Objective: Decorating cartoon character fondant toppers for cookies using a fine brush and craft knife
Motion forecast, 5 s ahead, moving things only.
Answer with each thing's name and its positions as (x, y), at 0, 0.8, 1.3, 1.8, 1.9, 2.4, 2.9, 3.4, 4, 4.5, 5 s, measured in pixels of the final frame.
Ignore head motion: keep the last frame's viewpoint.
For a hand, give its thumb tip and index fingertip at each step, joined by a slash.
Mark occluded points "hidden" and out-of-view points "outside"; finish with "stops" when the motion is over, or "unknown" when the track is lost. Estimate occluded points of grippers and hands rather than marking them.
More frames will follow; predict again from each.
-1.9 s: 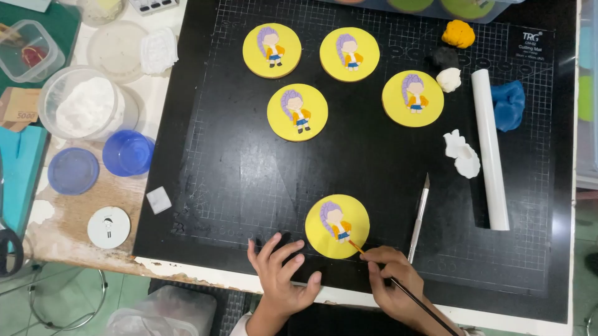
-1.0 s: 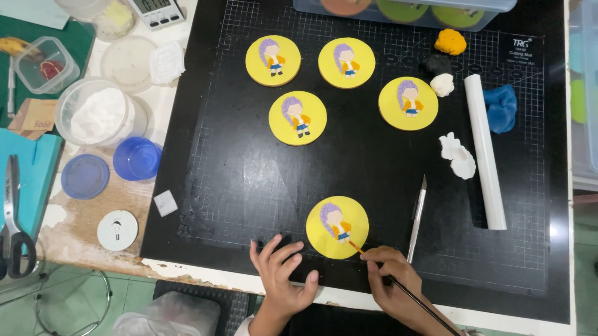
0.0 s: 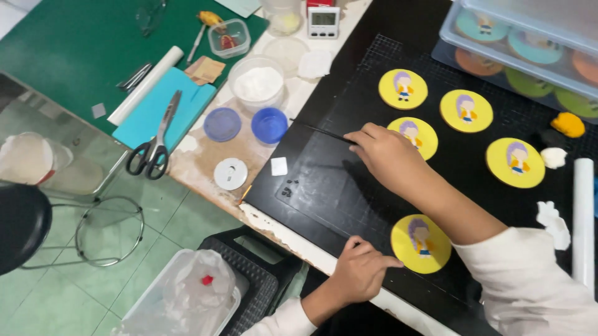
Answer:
thin black paintbrush: (338, 137) (330, 127) stops
left hand: (382, 259)/(401, 264) (385, 263)/(399, 260) (384, 260)/(398, 259) (385, 262)/(399, 262) (386, 262)/(398, 261) (385, 261)/(397, 262) (384, 260)/(398, 261) (378, 264)/(391, 265) (381, 261)/(395, 261) (378, 262)/(395, 265) (401, 266)/(416, 254)
right hand: (355, 149)/(348, 136) (301, 184)/(296, 174) (295, 195)/(289, 190) (294, 201)/(290, 195) (294, 201)/(289, 195) (289, 203)/(290, 199) (293, 203)/(291, 198) (380, 206)/(380, 200) (424, 268)/(425, 257) (426, 270)/(432, 257) (424, 278)/(426, 266)

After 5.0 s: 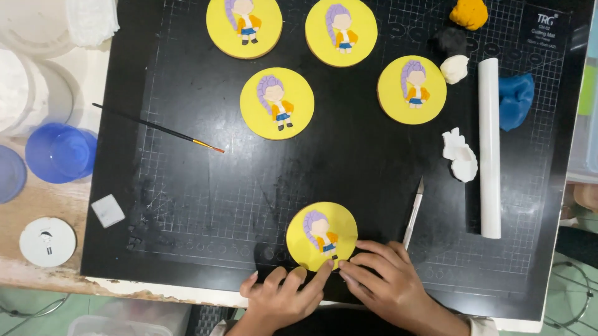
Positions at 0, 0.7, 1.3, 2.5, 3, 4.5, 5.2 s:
left hand: (313, 282)/(327, 261) (314, 286)/(326, 262) (315, 286)/(327, 264) (310, 287)/(325, 273) (313, 282)/(324, 275) (312, 282)/(330, 260) (312, 284)/(330, 265)

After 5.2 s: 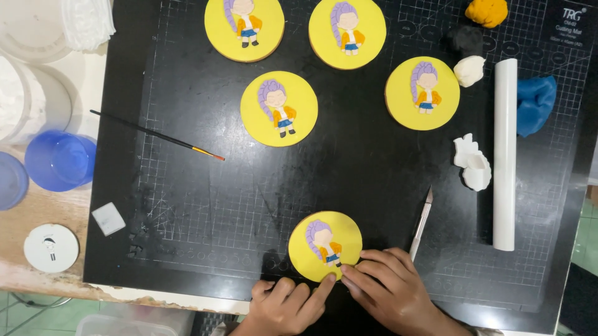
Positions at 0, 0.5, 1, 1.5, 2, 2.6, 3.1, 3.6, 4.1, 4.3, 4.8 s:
left hand: (314, 293)/(332, 274) (313, 295)/(330, 277) (309, 296)/(327, 278) (311, 298)/(325, 282) (240, 332)/(251, 316) (121, 279)/(115, 264) (125, 277)/(117, 268) (129, 280)/(119, 277) (269, 317)/(254, 309) (316, 304)/(308, 306) (322, 293)/(313, 292)
right hand: (347, 279)/(345, 271) (343, 283)/(345, 267) (343, 285)/(343, 264) (343, 288)/(341, 270) (353, 287)/(349, 260) (358, 276)/(353, 257) (360, 274)/(356, 251) (359, 275)/(356, 254) (354, 286)/(352, 269) (351, 293)/(347, 280) (349, 298)/(347, 285)

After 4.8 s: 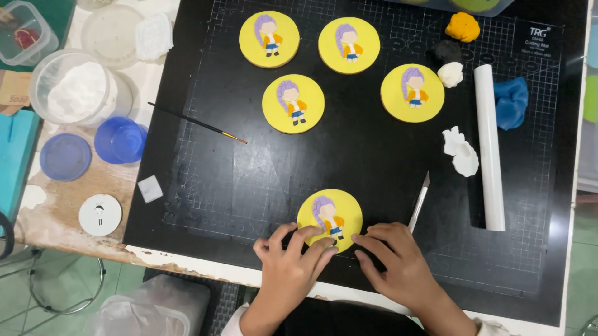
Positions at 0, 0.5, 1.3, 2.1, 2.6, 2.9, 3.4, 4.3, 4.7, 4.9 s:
silver craft knife: (417, 210) (417, 210) (417, 210) (417, 210) (417, 210) (417, 217) (400, 312) (367, 294) stops
left hand: (334, 247)/(326, 242) (333, 253)/(324, 248) (335, 252)/(329, 241) (335, 252)/(328, 241) (331, 258)/(317, 239) (326, 265)/(323, 255) (330, 266)/(328, 253) (335, 265)/(330, 246) stops
right hand: (359, 256)/(356, 239) (347, 263)/(341, 250) (346, 263)/(339, 248) (344, 264)/(339, 244) (439, 242)/(409, 218) (440, 221)/(412, 220) (391, 303)/(381, 290) (345, 279)/(354, 282) stops

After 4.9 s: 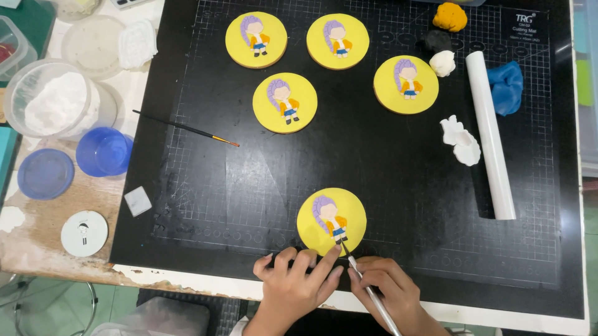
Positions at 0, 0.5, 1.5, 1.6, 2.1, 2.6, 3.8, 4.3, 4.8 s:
silver craft knife: (372, 294) (371, 294) (413, 327) (433, 323) (415, 238) (401, 256) (403, 270) (404, 260) (406, 255)
left hand: (337, 267)/(333, 248) (339, 265)/(333, 247) (346, 310)/(343, 310) (336, 306)/(336, 306) (315, 264)/(308, 260) (311, 245)/(324, 242) (308, 236)/(327, 238) (314, 235)/(332, 240) (307, 238)/(331, 241)
right hand: (348, 278)/(358, 284) (347, 279)/(356, 282) (381, 327)/(398, 332) (394, 318)/(410, 326) (390, 241)/(399, 232) (370, 254)/(385, 249) (370, 260)/(391, 260) (370, 254)/(390, 249) (371, 252)/(389, 240)

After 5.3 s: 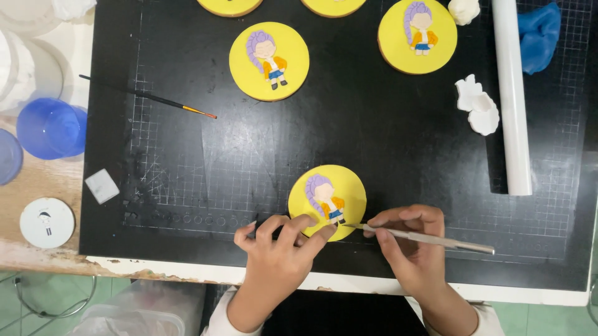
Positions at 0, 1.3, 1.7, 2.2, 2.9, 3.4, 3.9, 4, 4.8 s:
silver craft knife: (418, 237) (400, 206) (374, 248) (365, 256) (368, 245) (361, 243) (454, 255) (454, 254) (420, 233)
round yellow cookie with cartoon girl topper: (327, 203) (327, 203) (327, 203) (327, 203) (327, 203) (327, 203) (339, 207) (340, 210) (361, 228)
tiny black fondant shoe: (342, 221) (342, 221) (342, 221) (342, 221) (342, 221) (345, 223) (349, 225) (350, 229) (368, 255)
tiny black fondant shoe: (335, 224) (335, 224) (335, 224) (335, 224) (335, 224) (338, 225) (340, 225) (342, 229) (356, 253)
left hand: (300, 224)/(328, 226) (321, 256)/(305, 263) (293, 261)/(282, 272) (294, 258)/(284, 268) (298, 250)/(288, 258) (307, 245)/(289, 231) (353, 236)/(340, 201) (353, 238)/(344, 206) (372, 262)/(363, 258)
right hand: (380, 234)/(401, 217) (381, 225)/(372, 214) (354, 267)/(357, 251) (345, 265)/(347, 246) (343, 258)/(347, 228) (341, 258)/(343, 222) (430, 255)/(433, 224) (429, 255)/(431, 223) (374, 263)/(393, 200)

